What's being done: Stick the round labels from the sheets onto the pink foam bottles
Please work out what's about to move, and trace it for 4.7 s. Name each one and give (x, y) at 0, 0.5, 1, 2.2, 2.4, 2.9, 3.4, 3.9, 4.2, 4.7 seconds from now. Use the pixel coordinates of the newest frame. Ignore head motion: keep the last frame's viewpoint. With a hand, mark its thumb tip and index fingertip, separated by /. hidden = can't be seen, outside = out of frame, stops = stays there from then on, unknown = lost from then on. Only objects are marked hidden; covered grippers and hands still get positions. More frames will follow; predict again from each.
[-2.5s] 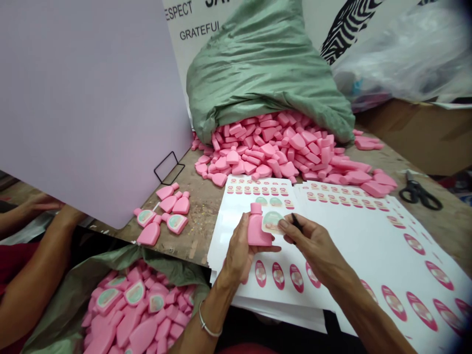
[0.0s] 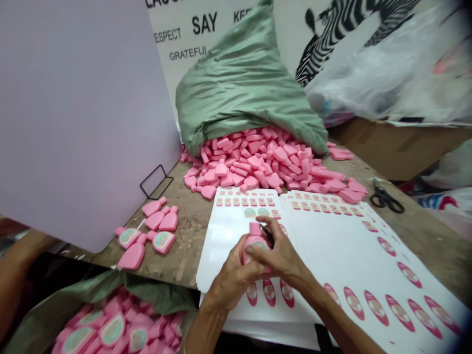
pink foam bottle: hidden (277, 180) (280, 186) (260, 219) (260, 219) (260, 219) (259, 218) (259, 217) (260, 221) (258, 223)
black tweezers: (267, 235) (286, 186) (296, 192) (277, 215) (278, 218) (279, 217) (277, 216) (293, 214) (289, 224) (286, 224)
round green label: (263, 212) (263, 212) (263, 212) hidden hidden hidden hidden (273, 214) (263, 224) (261, 225)
right hand: (249, 249)/(258, 220) (279, 189)/(280, 190) (290, 197)/(290, 191) (276, 214)/(276, 216) (275, 218)/(275, 221) (277, 216)/(277, 219) (272, 217)/(277, 217) (282, 212)/(279, 209) (273, 220)/(268, 217) (271, 221)/(267, 220)

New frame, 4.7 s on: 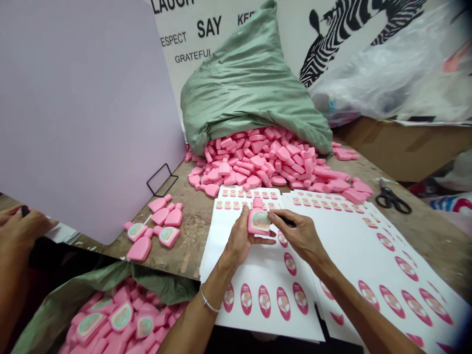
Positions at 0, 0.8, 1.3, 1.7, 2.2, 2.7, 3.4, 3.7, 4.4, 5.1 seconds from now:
pink foam bottle: (258, 218) (258, 219) (213, 269) hidden hidden hidden hidden hidden hidden hidden
pink foam bottle: hidden hidden hidden hidden (245, 248) (241, 221) stops
black tweezers: (285, 219) (281, 218) (274, 191) (268, 175) (263, 270) (263, 212) (260, 213) (263, 214) (265, 220) (260, 219)
round green label: (260, 220) (259, 222) (213, 273) hidden hidden hidden hidden hidden hidden hidden
round green label: (249, 214) (249, 214) (249, 214) (249, 214) (249, 214) (249, 214) hidden hidden (243, 221) (238, 222)
left hand: (247, 205)/(267, 214) (268, 224)/(266, 216) (228, 277)/(225, 262) unknown
right hand: (270, 217)/(267, 216) (270, 215)/(273, 209) (262, 193)/(265, 189) (265, 175)/(268, 172) (264, 262)/(249, 247) (260, 211)/(261, 213) (255, 214)/(260, 215) (255, 214)/(261, 215) (251, 217)/(249, 217) (248, 217)/(251, 212)

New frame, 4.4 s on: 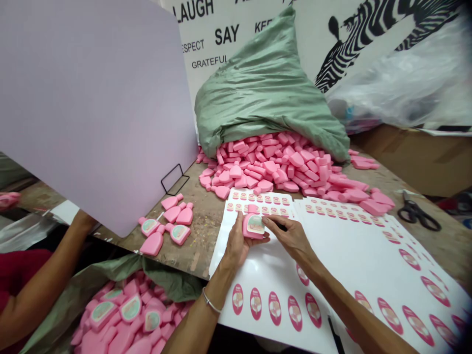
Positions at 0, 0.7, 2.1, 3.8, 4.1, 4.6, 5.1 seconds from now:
pink foam bottle: hidden hidden (256, 217) (247, 257) (265, 260) (278, 257) (279, 258)
black tweezers: (278, 224) (273, 223) hidden hidden (323, 260) (303, 252) (309, 254)
left hand: (242, 210)/(259, 218) (260, 225)/(258, 219) (215, 272)/(211, 266) (253, 250)/(254, 250) (274, 257)/(271, 254) (291, 254)/(282, 249) (291, 256)/(282, 250)

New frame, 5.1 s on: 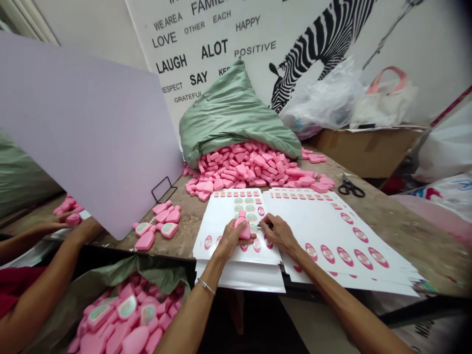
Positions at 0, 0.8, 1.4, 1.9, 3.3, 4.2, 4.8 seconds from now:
pink foam bottle: (242, 226) (241, 224) (237, 222) (236, 218) (223, 236) hidden hidden
pink foam bottle: hidden hidden hidden hidden hidden (222, 201) (223, 225)
black tweezers: (267, 223) (268, 220) (256, 221) (254, 218) (249, 212) (239, 202) (251, 223)
round green label: (254, 227) (254, 227) (242, 226) (241, 225) (228, 246) hidden hidden
left hand: (248, 220)/(246, 222) (245, 218)/(245, 221) (226, 211)/(243, 215) (225, 208)/(241, 211) (228, 239)/(235, 237) unknown
right hand: (263, 222)/(263, 226) (260, 220)/(266, 221) (243, 218)/(243, 218) (243, 217)/(243, 216) (237, 217)/(239, 213) (225, 201)/(236, 210) (251, 218)/(253, 224)

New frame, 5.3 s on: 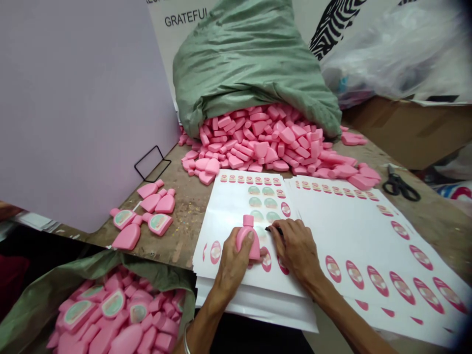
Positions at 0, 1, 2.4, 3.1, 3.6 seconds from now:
black tweezers: (274, 229) (275, 233) (270, 240) stops
round green label: (260, 233) (260, 233) (245, 239) stops
left hand: (252, 230)/(253, 235) (251, 229)/(253, 233) (222, 224)/(247, 228) (222, 224)/(248, 225) (228, 225)/(246, 226)
right hand: (273, 227)/(275, 230) (266, 233)/(274, 234) (253, 236)/(252, 232) stops

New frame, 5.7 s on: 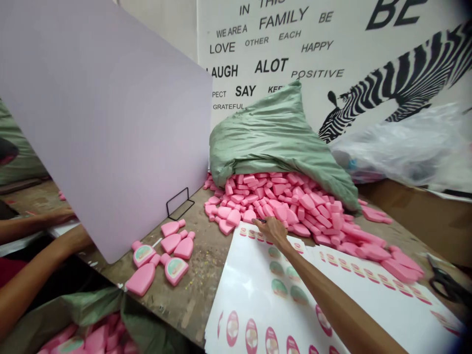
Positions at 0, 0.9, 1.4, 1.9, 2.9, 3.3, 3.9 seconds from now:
pink foam bottle: hidden hidden (266, 300) (298, 306) stops
black tweezers: (262, 222) (280, 257) (300, 295) (324, 292) (324, 301) (329, 307) (325, 307)
right hand: (256, 218)/(263, 226) (247, 214)/(252, 220) (291, 299)/(286, 296) (319, 290)/(317, 290) (320, 297)/(321, 301) (321, 301)/(321, 307) (315, 302)/(320, 304)

